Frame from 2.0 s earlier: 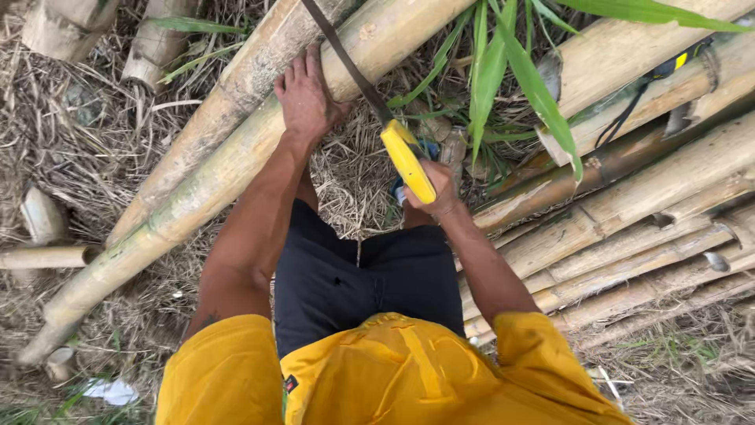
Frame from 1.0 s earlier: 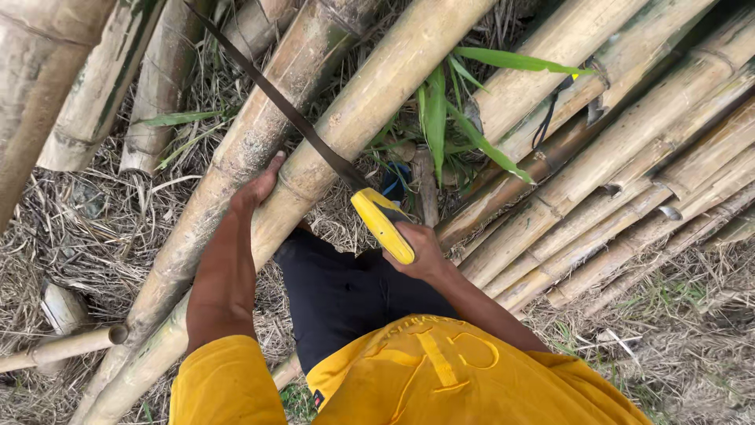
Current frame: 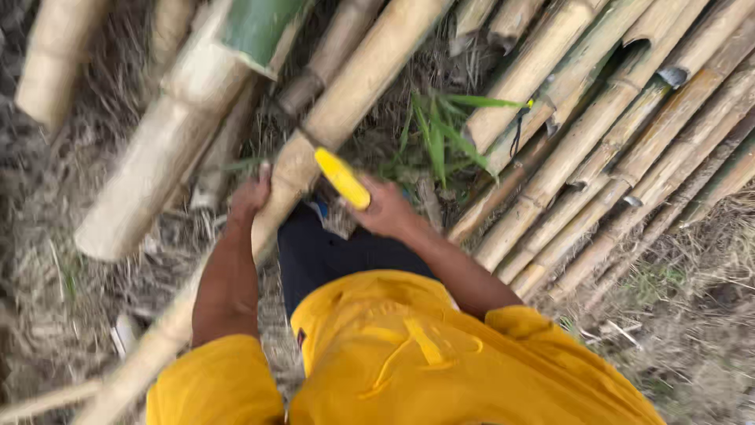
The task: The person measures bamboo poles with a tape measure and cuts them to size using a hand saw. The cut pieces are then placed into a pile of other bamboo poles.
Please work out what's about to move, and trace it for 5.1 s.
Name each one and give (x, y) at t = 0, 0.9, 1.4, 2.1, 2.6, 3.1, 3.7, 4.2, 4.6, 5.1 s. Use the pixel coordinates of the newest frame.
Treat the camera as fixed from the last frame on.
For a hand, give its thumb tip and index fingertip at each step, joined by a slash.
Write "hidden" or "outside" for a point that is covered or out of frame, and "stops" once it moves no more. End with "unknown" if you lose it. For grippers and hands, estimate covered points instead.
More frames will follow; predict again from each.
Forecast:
hand saw with yellow handle: (319, 151) (351, 176) (343, 169) (434, 250) (418, 225) (392, 205) (360, 170) (369, 186) (362, 172) (354, 170)
long green and tan bamboo pole: (289, 177) (250, 229) (252, 234) (249, 229) (248, 227) (248, 229) (254, 222) (301, 152) (319, 129) (319, 140)
left hand: (273, 148)/(265, 159) (327, 178)/(289, 134) (331, 182)/(292, 137) (327, 175)/(290, 131) (323, 172)/(285, 127) (324, 173)/(287, 129) (331, 173)/(294, 127) (321, 178)/(288, 131) stops
right hand: (350, 203)/(356, 181) (377, 225)/(382, 219) (368, 211)/(374, 207) (445, 282)/(441, 266) (434, 263)/(431, 254) (417, 250)/(414, 238) (386, 208)/(389, 204) (399, 234)/(401, 227) (395, 227)/(401, 222) (390, 226)/(395, 218)

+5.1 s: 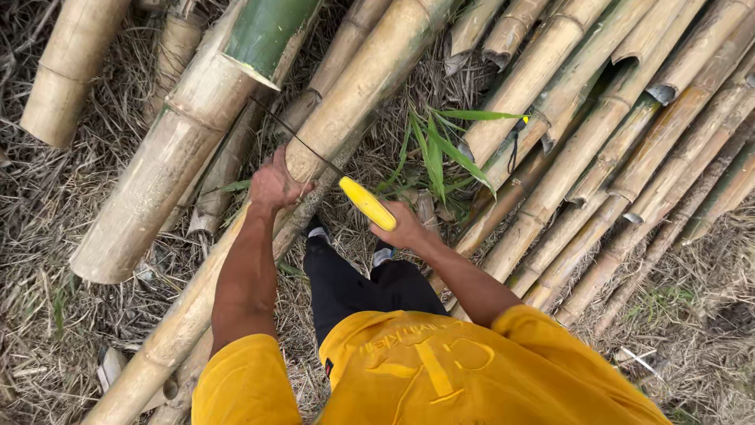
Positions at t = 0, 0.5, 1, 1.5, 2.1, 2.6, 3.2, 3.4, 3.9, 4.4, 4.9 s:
hand saw with yellow handle: (344, 181) (349, 181) (375, 206) (374, 190) (437, 250) (430, 248) (425, 244) (383, 199) (396, 213) (370, 186) (323, 144)
long green and tan bamboo pole: (309, 153) (314, 158) (304, 166) (327, 135) (337, 138) (349, 124) (354, 111) (364, 106) outside stops
short green and tan bamboo section: hidden hidden hidden hidden hidden hidden hidden hidden (255, 258) (254, 294) (261, 277)
left hand: (316, 187)/(278, 145) (317, 186)/(280, 143) (310, 183)/(276, 140) (314, 184)/(283, 140) (313, 189)/(280, 144) (314, 188)/(279, 139) (311, 185)/(276, 139) (310, 188)/(279, 143) (290, 181)/(267, 143) (318, 223)/(290, 186) (300, 265)/(264, 220)
right hand: (383, 236)/(387, 227) (382, 229)/(387, 223) (406, 245)/(406, 237) (408, 243)/(411, 240) (461, 289)/(458, 279) (453, 284)/(451, 274) (448, 279)/(446, 271) (410, 245)/(413, 239) (428, 257)/(427, 249) (404, 227)/(402, 222) (346, 186)/(329, 173)

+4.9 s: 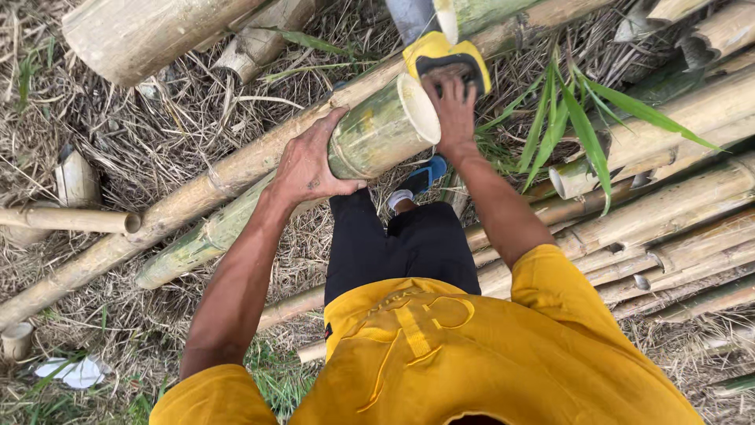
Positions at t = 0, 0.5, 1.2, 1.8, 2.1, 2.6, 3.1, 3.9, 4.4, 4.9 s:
hand saw with yellow handle: (432, 47) (412, 12) stops
short green and tan bamboo section: (309, 177) (513, 201) (593, 215) (595, 205) (538, 190) (492, 195) outside hidden hidden hidden
left hand: (361, 187)/(346, 108) (667, 287)/outside (424, 197)/(424, 200) (443, 246)/(442, 200) (261, 249)/(240, 231) (372, 206)/(346, 180) (591, 155)/(569, 112) (577, 134)/(561, 117) (428, 166)/(416, 154) (367, 101)/(363, 90)
right hand: (433, 114)/(425, 88) (377, 230)/(375, 202) (540, 231)/(510, 203) (543, 208)/(505, 190) (540, 209)/(504, 195) (452, 211)/(418, 206) outside (658, 256)/(637, 242) (605, 202)/(592, 196) (502, 184)/(494, 187)

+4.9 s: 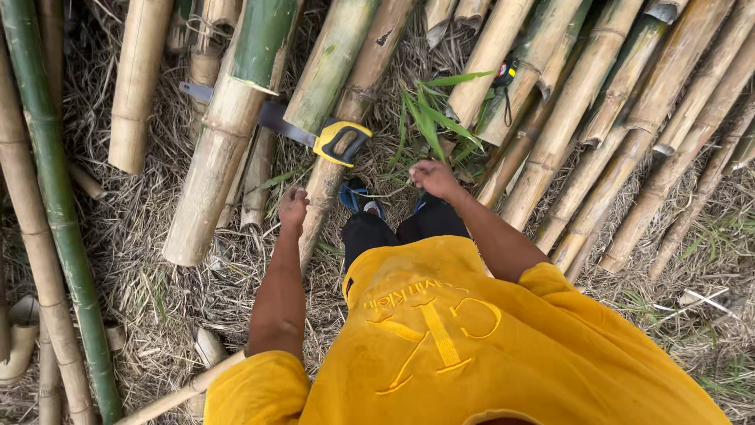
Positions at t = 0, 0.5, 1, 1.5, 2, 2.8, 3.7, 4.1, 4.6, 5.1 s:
black and yellow tape measure: (505, 72) (505, 72) (505, 72) (505, 72) (505, 72) hidden hidden (518, 76) (408, 209) (380, 205)
long green and tan bamboo pole: (333, 61) (333, 61) (397, 104) (342, 201) (270, 284) (300, 235) (338, 177) (336, 179) (305, 239) (305, 239)
left hand: (303, 188)/(300, 184) (309, 112)/(309, 109) (346, 211)/(348, 206) (232, 413)/(241, 396) unknown
right hand: (412, 172)/(413, 177) (401, 183)/(401, 182) (471, 82)/(448, 85) (441, 67)/(400, 60) (308, 261)/(286, 255) (290, 277)/(296, 276) unknown

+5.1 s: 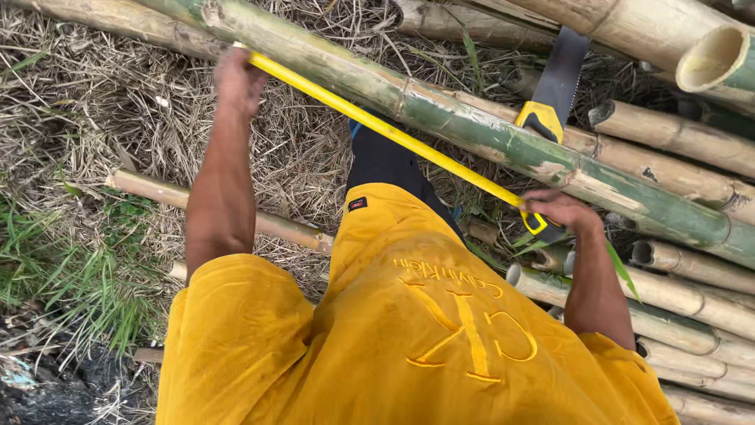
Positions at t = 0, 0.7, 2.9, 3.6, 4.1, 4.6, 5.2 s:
black and yellow tape measure: (540, 220) (425, 135) (551, 171) (504, 252) (524, 297) (559, 277) (584, 291)
long green and tan bamboo pole: (472, 128) (472, 128) (472, 128) (530, 158) (522, 142) (534, 149) (535, 146)
left hand: (261, 60)/(263, 57) (284, 53)/(286, 53) (536, 163)/(533, 122) (538, 153)/(533, 119) (535, 146)/(532, 118) (541, 155)/(537, 128) (546, 153)/(539, 119)
right hand: (519, 206)/(518, 199) (411, 118)/(413, 125) (540, 171)/(540, 172) (478, 224)/(475, 226) (530, 300)/(526, 301) (556, 301)/(557, 305) (487, 166)/(487, 161)

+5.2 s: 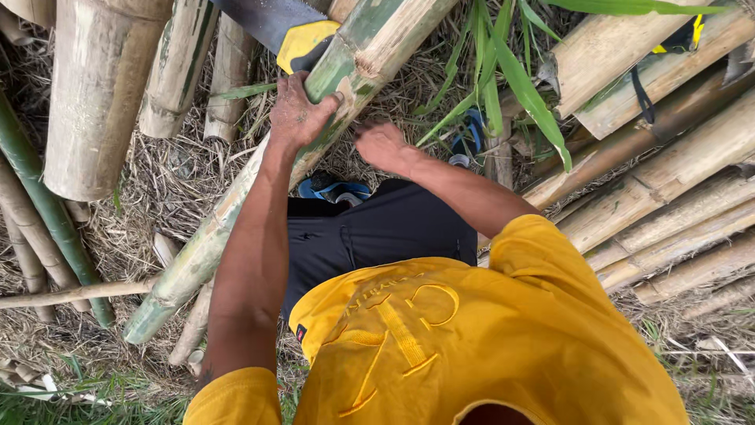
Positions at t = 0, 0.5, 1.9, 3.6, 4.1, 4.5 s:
hand saw with yellow handle: (283, 26) (287, 53) (245, 70) (303, 21) hidden hidden
long green and tan bamboo pole: (309, 130) (274, 181) (283, 158) (275, 155) (282, 159) (286, 149)
left hand: (336, 100)/(303, 79) (346, 111)/(318, 104) (358, 101)/(312, 80) (359, 109)/(313, 75) stops
right hand: (360, 143)/(358, 137) (318, 73)/(320, 70) unknown

